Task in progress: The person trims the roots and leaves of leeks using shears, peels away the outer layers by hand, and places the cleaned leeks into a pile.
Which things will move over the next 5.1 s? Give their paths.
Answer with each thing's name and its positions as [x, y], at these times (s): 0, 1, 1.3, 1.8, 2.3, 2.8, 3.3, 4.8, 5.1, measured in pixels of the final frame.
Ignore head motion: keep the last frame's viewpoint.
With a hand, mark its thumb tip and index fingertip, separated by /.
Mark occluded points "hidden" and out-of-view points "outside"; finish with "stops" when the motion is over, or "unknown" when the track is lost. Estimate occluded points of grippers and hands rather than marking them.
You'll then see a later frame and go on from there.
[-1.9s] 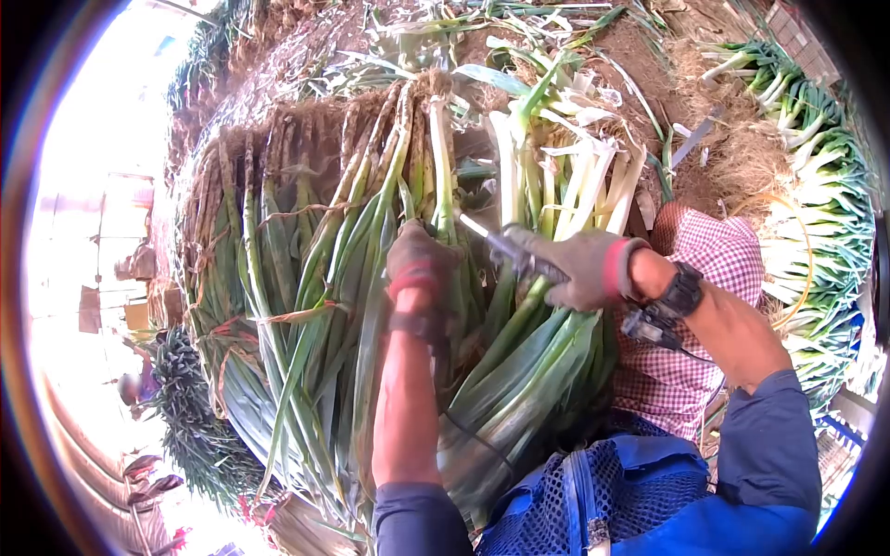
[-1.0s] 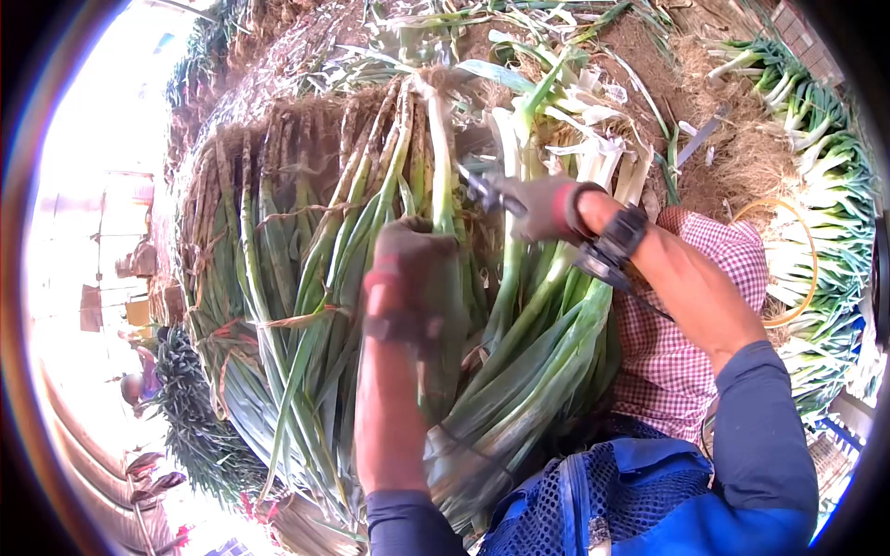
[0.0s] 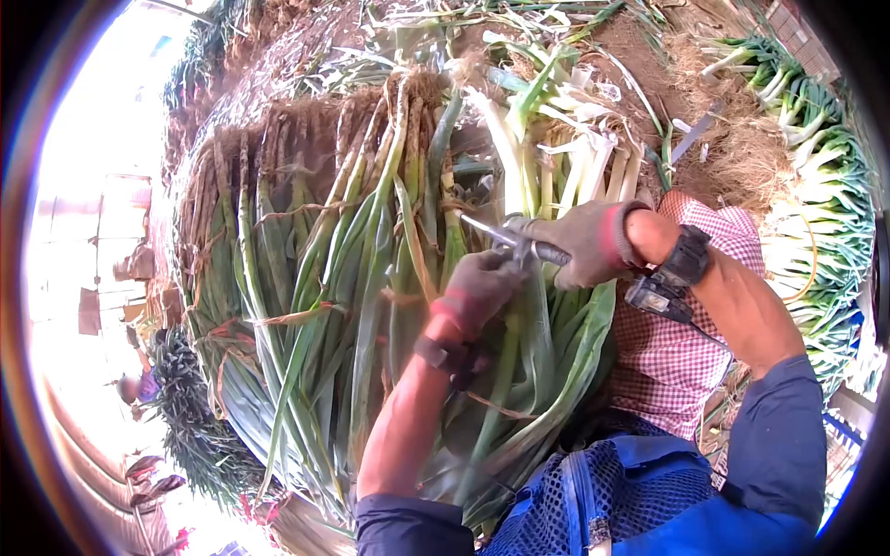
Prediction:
black air gun with metal nozzle: [517, 245] [476, 158] [494, 198] [486, 158] [539, 195] [508, 228] [501, 268] [487, 233] [486, 201]
leek: [517, 250] [504, 235] [504, 235] [504, 235] hidden hidden hidden hidden hidden
leek: [455, 250] [454, 223] [454, 226] [465, 234] [514, 241] [523, 252] [517, 247] stops
left hand: [527, 265]/[525, 262] [472, 239]/[451, 230] [468, 243]/[446, 232] [481, 249]/[459, 246] [517, 259]/[499, 247] [510, 255]/[503, 239] [494, 273]/[502, 260] [475, 266]/[474, 267] [469, 270]/[467, 271]
right hand: [564, 270]/[520, 211] [512, 179]/[495, 156] [533, 225]/[504, 191] [518, 186]/[499, 145] [562, 237]/[539, 162] [541, 266]/[517, 198] [536, 294]/[516, 240] [512, 261]/[503, 207] [504, 228]/[503, 176]

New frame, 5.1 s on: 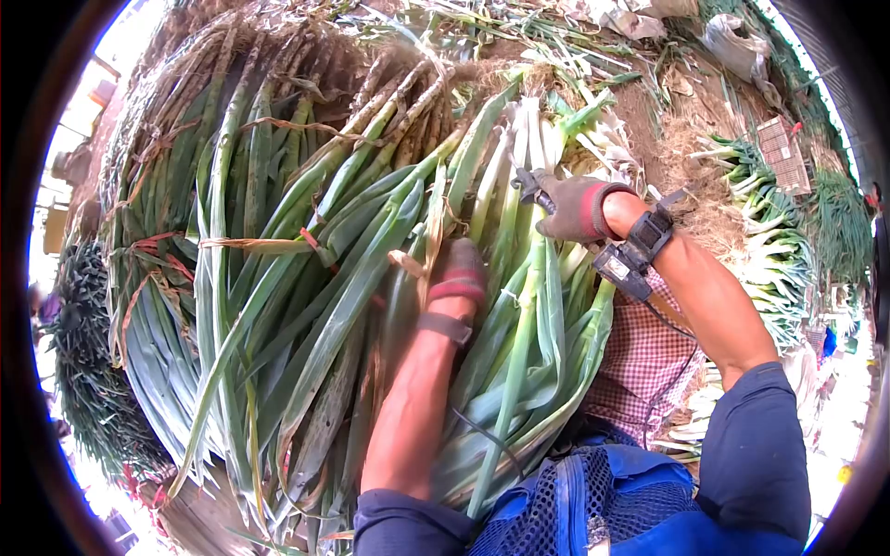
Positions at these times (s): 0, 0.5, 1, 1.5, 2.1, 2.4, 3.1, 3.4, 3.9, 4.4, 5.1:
black air gun with metal nozzle: [533, 190] [535, 173] [555, 201] [527, 252] [516, 251] [516, 215] [522, 216] [516, 163] [524, 163] [542, 188] [563, 214]
leek: [476, 234] [476, 238] [490, 249] [484, 246] [484, 246] hidden hidden hidden hidden hidden hidden
leek: hidden hidden hidden [463, 231] [465, 231] [466, 228] [466, 221] [466, 220] [486, 219] [507, 234] [524, 218]
long green leek leaf: [471, 146] [471, 146] [471, 146] [471, 146] [471, 146] [471, 146] [471, 146] [471, 146] [471, 146] [471, 146] [485, 117]
left hand: [470, 256]/[465, 256] [470, 262]/[462, 263] [480, 270]/[469, 271] [427, 220]/[421, 229] [440, 227]/[428, 232] [450, 238]/[436, 238] [447, 239]/[440, 243] [453, 243]/[439, 238] [475, 239]/[450, 237] [483, 255]/[458, 253] [437, 181]/[433, 186]
right hand: [549, 219]/[551, 174] [542, 203]/[545, 157] [563, 238]/[558, 177] [561, 293]/[531, 236] [555, 293]/[521, 239] [549, 255]/[526, 206] [548, 246]/[529, 201] [533, 198]/[530, 163] [534, 196]/[538, 156] [552, 223]/[544, 181] [574, 260]/[565, 195]

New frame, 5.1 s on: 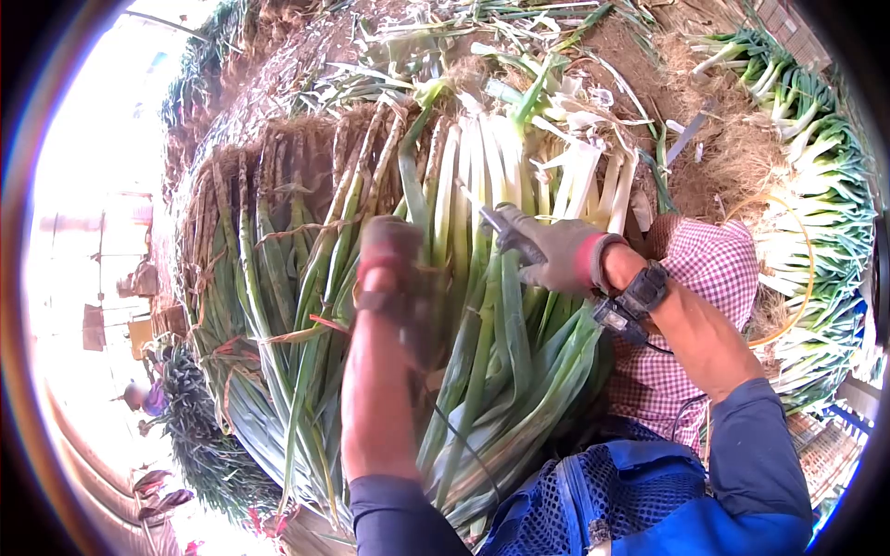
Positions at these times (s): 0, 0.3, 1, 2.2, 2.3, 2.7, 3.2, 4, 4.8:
black air gun with metal nozzle: [508, 234] [491, 243] [465, 248] [479, 276] [496, 247] [515, 233] [502, 282] [469, 182] [530, 270]
leek: [438, 243] [438, 243] [434, 260] [413, 247] [416, 247] [438, 264] [441, 276] hidden hidden
long green leek leaf: [409, 170] [345, 156] [369, 165] stops
left hand: [406, 236]/[406, 240] [326, 179]/[326, 180] [414, 251]/[406, 252] [417, 263]/[396, 257] [428, 271]/[405, 264] [446, 274]/[441, 279] [421, 261]/[425, 267] [421, 255]/[429, 265] [411, 255]/[408, 273]
right hand: [529, 278]/[510, 209] [517, 292]/[487, 229] [495, 279]/[472, 226] [518, 308]/[488, 241] [525, 300]/[499, 228] [539, 281]/[522, 204] [537, 333]/[507, 265] [485, 216]/[473, 167] [563, 318]/[534, 239]

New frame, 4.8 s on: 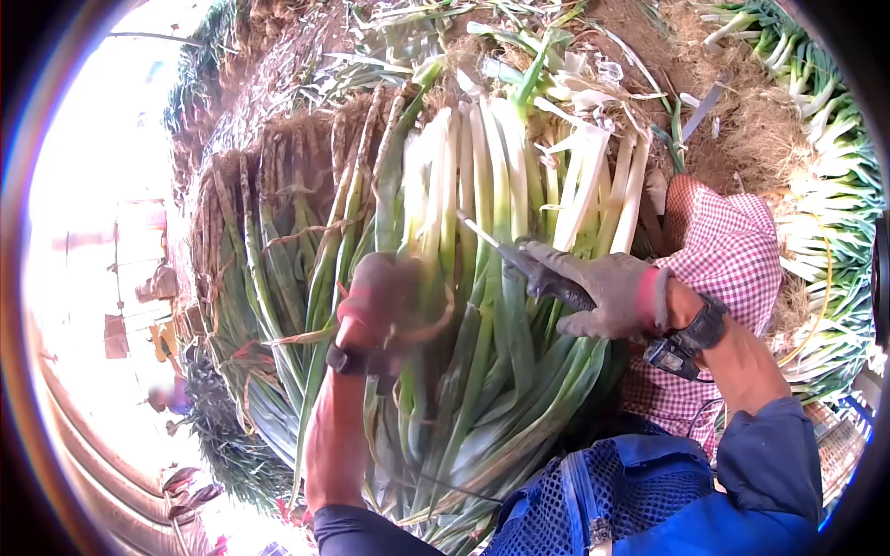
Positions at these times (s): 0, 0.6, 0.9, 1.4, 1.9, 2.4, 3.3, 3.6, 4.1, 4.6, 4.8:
black air gun with metal nozzle: [534, 272] [529, 278] [529, 279] [469, 191] [523, 237] [520, 195] [519, 219] [512, 236] [455, 261] [439, 229] [436, 195]
leek: [430, 261] [447, 261] [447, 261] [428, 262] [442, 276] [484, 304] [483, 287] stops
leek: hidden hidden hidden hidden hidden hidden hidden [417, 185] [400, 269] [405, 276] [410, 274]
strip of leek leaf: [409, 243] [313, 134] hidden hidden hidden hidden hidden hidden hidden hidden hidden
left hand: [411, 257]/[410, 275] [234, 89]/[262, 82] [400, 185]/[398, 168] [427, 276]/[420, 262] [443, 298]/[435, 268] [492, 326]/[481, 302] [407, 193]/[403, 194] [419, 197]/[407, 197] [417, 284]/[383, 265] [421, 289]/[388, 267] [423, 293]/[393, 269]
right hand: [569, 324]/[538, 237] [556, 333]/[531, 248] [551, 322]/[531, 240] [484, 230]/[480, 176] [546, 295]/[526, 211] [532, 245]/[525, 187] [540, 262]/[528, 181] [540, 276]/[517, 199] [482, 304]/[464, 242] [462, 270]/[455, 220] [454, 230]/[455, 185]

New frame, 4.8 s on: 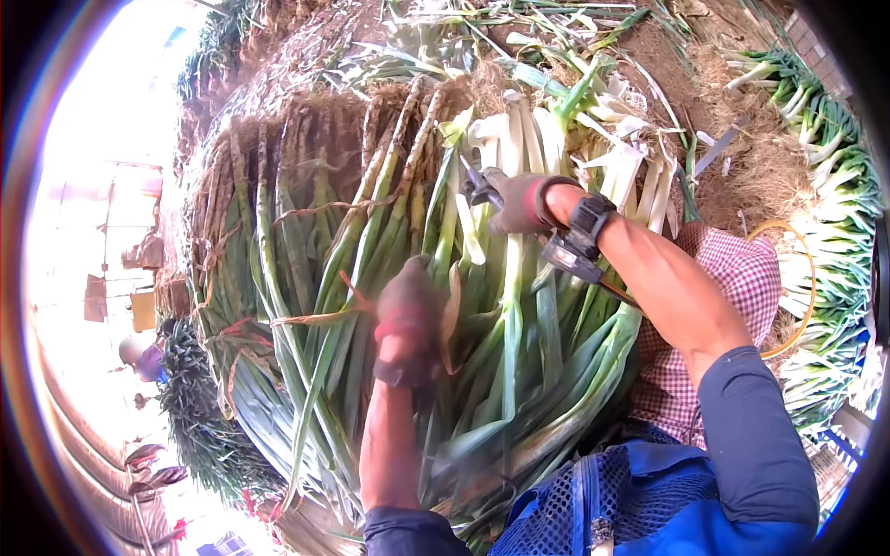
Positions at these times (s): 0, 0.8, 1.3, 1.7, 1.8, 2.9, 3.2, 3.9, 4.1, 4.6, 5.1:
black air gun with metal nozzle: [481, 188] [574, 243] [565, 259] [508, 207] [500, 198] [593, 233] [574, 251] [734, 183] [719, 192] [677, 217] hidden
bunch of peeled leeks: hidden hidden hidden hidden hidden [500, 255] [500, 255] [511, 231] [510, 229] [511, 218] [455, 322]
leek: [439, 264] [459, 278] hidden hidden hidden hidden hidden hidden hidden hidden hidden
leek: hidden [421, 232] [427, 246] [457, 259] [460, 259] [468, 228] [472, 222] hidden hidden hidden hidden
left hand: [452, 285]/[421, 258] [469, 284]/[449, 261] [441, 262]/[429, 253] [467, 281]/[445, 271] [466, 283]/[444, 274] [497, 235]/[467, 238] [495, 220]/[472, 223] [518, 178]/[488, 168] [511, 186]/[497, 172] [515, 174]/[517, 177] [429, 245]/[399, 153]
right hand: [498, 224]/[498, 182] [596, 298]/[581, 216] [591, 319]/[574, 234] [537, 250]/[528, 192] [528, 237]/[521, 188] [620, 279]/[605, 200] [616, 294]/[596, 215] [722, 190]/[732, 140] [611, 177]/[624, 168] [526, 181]/[547, 179] [462, 260]/[435, 241]

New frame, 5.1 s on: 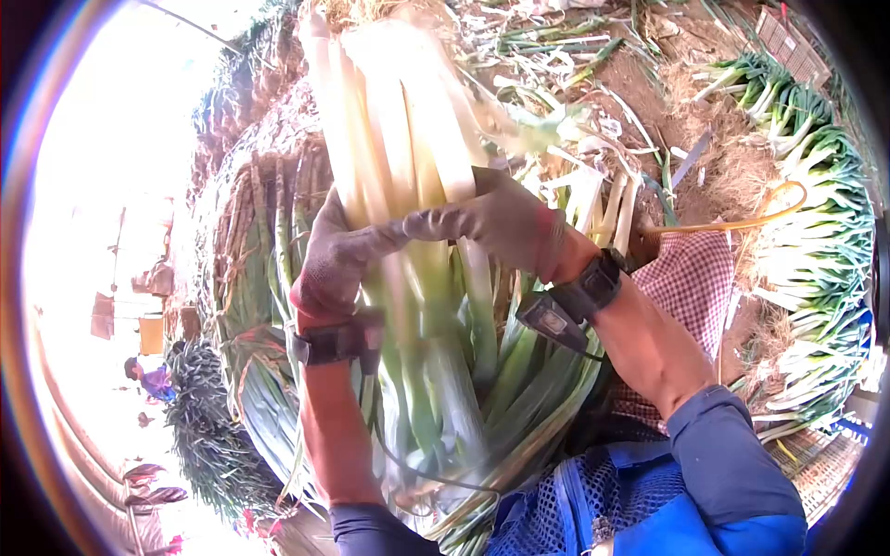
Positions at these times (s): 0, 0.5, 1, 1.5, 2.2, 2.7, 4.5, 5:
bunch of peeled leeks: [421, 271] [249, 480] [372, 420] [385, 392] [365, 377] [355, 395] [357, 331] [361, 335]
loose leek leaves and skins: hidden [408, 211] [500, 271] [510, 249] [562, 97] hidden hidden hidden
clump of white leek skins: hidden hidden hidden hidden [402, 278] [426, 238] [431, 100] hidden
left hand: [403, 217]/[388, 167] [222, 436]/[178, 347] [381, 400]/[319, 325] [392, 333]/[320, 281] [399, 361]/[332, 300] [381, 405]/[359, 352] [372, 330]/[360, 289] [383, 334]/[367, 297]
right hand: [423, 224]/[409, 219] [199, 478]/[184, 423] [315, 435]/[331, 372] [359, 424]/[375, 354] outside [397, 207]/[392, 192] [454, 81]/[452, 52] [385, 236]/[412, 201]

